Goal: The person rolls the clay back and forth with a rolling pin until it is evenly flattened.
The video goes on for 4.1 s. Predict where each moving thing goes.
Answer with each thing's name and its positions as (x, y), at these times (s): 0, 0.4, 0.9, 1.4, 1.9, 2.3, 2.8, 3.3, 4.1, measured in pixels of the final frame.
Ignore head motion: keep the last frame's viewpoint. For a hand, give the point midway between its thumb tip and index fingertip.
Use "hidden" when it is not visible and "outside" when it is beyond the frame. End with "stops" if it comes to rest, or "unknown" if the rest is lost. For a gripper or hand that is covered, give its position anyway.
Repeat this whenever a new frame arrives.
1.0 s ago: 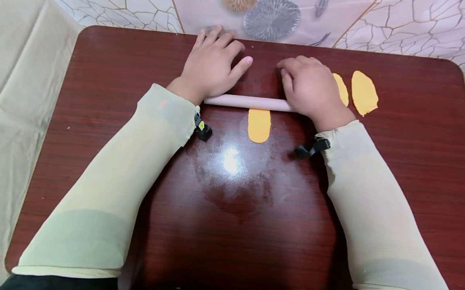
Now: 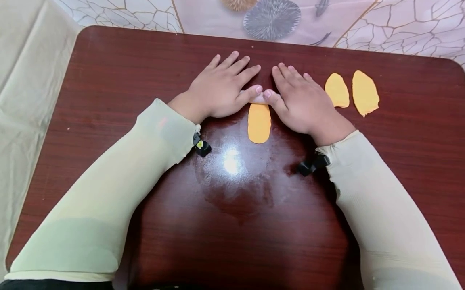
pale pink rolling pin: (257, 98) (257, 97) (257, 103) (257, 110) (258, 125) (257, 131) (257, 118) (255, 110) (255, 104)
left hand: (265, 78) (264, 79) (263, 93) (261, 111) (255, 140) (250, 157) (254, 130) (257, 108) (258, 99)
right hand: (274, 80) (272, 79) (270, 97) (269, 116) (270, 149) (269, 163) (268, 136) (270, 118) (269, 107)

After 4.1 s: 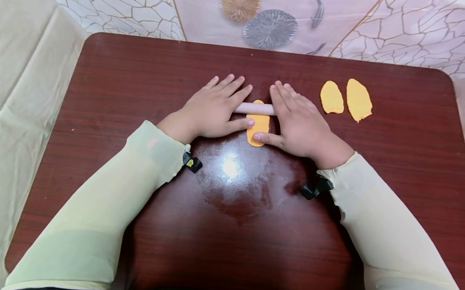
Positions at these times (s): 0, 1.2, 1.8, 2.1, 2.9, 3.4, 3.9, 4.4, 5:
pale pink rolling pin: (254, 109) (254, 136) (254, 142) (254, 135) (252, 111) (251, 102) (250, 95) (249, 90) (247, 89)
left hand: (257, 104) (245, 161) (242, 175) (247, 161) (253, 106) (253, 93) (244, 95) (242, 89) (241, 86)
right hand: (267, 111) (264, 171) (263, 177) (262, 173) (261, 118) (259, 98) (253, 84) (258, 139) (263, 140)

